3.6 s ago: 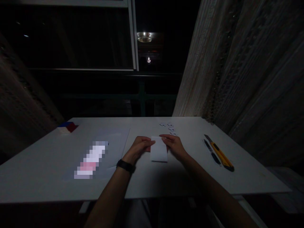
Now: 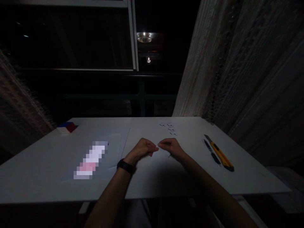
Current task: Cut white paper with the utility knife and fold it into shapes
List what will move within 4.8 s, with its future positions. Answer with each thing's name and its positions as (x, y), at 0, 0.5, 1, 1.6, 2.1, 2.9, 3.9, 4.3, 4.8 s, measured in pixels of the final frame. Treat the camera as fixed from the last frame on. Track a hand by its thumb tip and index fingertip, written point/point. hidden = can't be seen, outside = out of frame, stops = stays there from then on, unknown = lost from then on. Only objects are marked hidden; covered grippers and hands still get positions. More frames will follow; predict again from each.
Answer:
folded white paper piece: (159, 156) (160, 157) (161, 157) (161, 157) (159, 157) (160, 156) (157, 157) (155, 156) (151, 154)
left hand: (160, 149)/(156, 150) (161, 150)/(156, 150) (161, 151)/(157, 152) (161, 152)/(156, 153) (160, 149)/(155, 150) (160, 147)/(155, 150) (158, 140)/(155, 147) (157, 139)/(153, 146) (151, 136)/(148, 143)
right hand: (159, 146)/(159, 146) (159, 146)/(159, 146) (158, 145)/(160, 147) (159, 145)/(160, 146) (159, 143)/(160, 146) (160, 143)/(161, 147) (158, 144)/(161, 148) (160, 145)/(161, 147) (166, 144)/(164, 146)

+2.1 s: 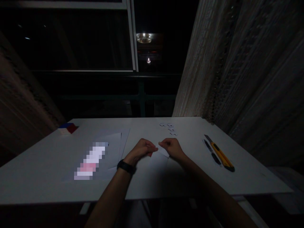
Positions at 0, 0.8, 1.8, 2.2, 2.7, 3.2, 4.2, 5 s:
folded white paper piece: (159, 157) (160, 156) (157, 157) (155, 157) (151, 155) (159, 151) (169, 155) (160, 155)
left hand: (159, 150)/(155, 150) (160, 148)/(155, 150) (158, 140)/(155, 147) (157, 139)/(153, 147) (151, 137)/(148, 143) (154, 137)/(154, 142) (160, 146)/(159, 150) (159, 141)/(157, 147)
right hand: (159, 143)/(160, 147) (159, 144)/(161, 148) (158, 144)/(161, 149) (160, 145)/(161, 148) (166, 144)/(164, 146) (160, 139)/(161, 143) (163, 142)/(166, 144) (161, 143)/(163, 142)

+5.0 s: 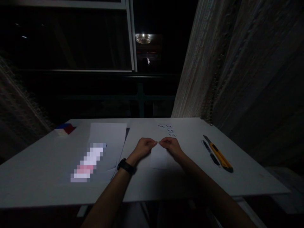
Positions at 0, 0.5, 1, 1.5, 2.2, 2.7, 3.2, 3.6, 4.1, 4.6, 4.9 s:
folded white paper piece: (159, 156) (154, 156) (156, 150) (158, 149) (156, 145) (156, 143) (157, 143) (156, 143) (157, 145) (154, 144) (153, 142)
left hand: (157, 142)/(156, 148) (154, 141)/(152, 147) (152, 139)/(152, 140) (155, 142)/(150, 146) (153, 141)/(150, 144) (155, 144)/(153, 144) (159, 147)/(157, 148) (158, 145)/(156, 145) (157, 149)/(158, 146) (154, 145)/(154, 142) (154, 144)/(153, 142)
right hand: (159, 144)/(161, 144) (160, 144)/(162, 146) (159, 143)/(161, 141) (161, 142)/(163, 142) (158, 155)/(154, 148) (160, 142)/(158, 147) (160, 141)/(163, 139) (160, 141)/(161, 137) (160, 143)/(159, 139) (158, 147)/(158, 143) (157, 147)/(157, 144)

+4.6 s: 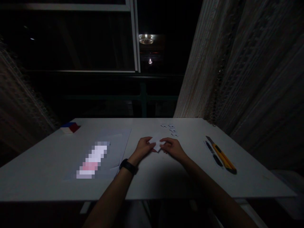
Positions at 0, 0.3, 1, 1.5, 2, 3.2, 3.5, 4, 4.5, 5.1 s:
left hand: (157, 144)/(157, 141) (157, 143)/(155, 141) (156, 142)/(156, 139) (157, 141)/(156, 138) (159, 144)/(158, 142) (160, 149)/(160, 145) (160, 149)/(160, 145) (163, 150)/(161, 146) stops
right hand: (161, 146)/(160, 143) (160, 146)/(159, 144) (161, 144)/(160, 141) (162, 143)/(163, 141) (163, 143)/(163, 142) (162, 144)/(162, 135) stops

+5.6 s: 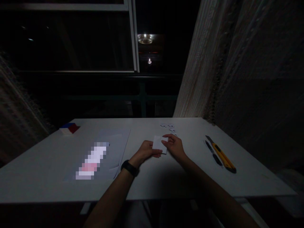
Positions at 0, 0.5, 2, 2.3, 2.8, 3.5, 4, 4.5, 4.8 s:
folded white paper piece: (160, 144) (160, 146) (159, 144) (159, 144) (159, 149) (157, 150) (156, 148) (154, 145) (154, 142)
left hand: (164, 153)/(161, 150) (163, 153)/(161, 151) (162, 151)/(159, 148) (162, 151)/(160, 149) (161, 144)/(159, 142) (158, 141)/(155, 142) (156, 139)/(154, 140) (154, 136)/(152, 138) (152, 136)/(152, 137)
right hand: (163, 142)/(163, 138) (162, 143)/(163, 139) (162, 142)/(167, 147) (162, 143)/(167, 146) (160, 147)/(166, 149) (159, 146)/(162, 150) (159, 143)/(163, 151) (160, 142)/(163, 146) (159, 144)/(162, 145)

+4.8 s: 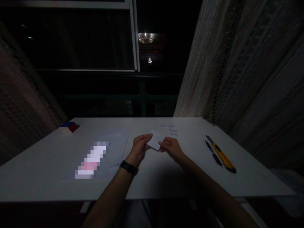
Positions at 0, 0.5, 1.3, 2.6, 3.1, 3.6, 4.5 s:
folded white paper piece: (154, 141) (159, 143) (158, 142) (160, 141) (160, 145) (162, 143) (162, 146)
left hand: (152, 135)/(152, 136) (154, 141)/(155, 139) (158, 140)/(155, 138) (160, 141)/(159, 140) (161, 144)/(161, 145) (162, 146)/(161, 147) (161, 148)/(161, 149)

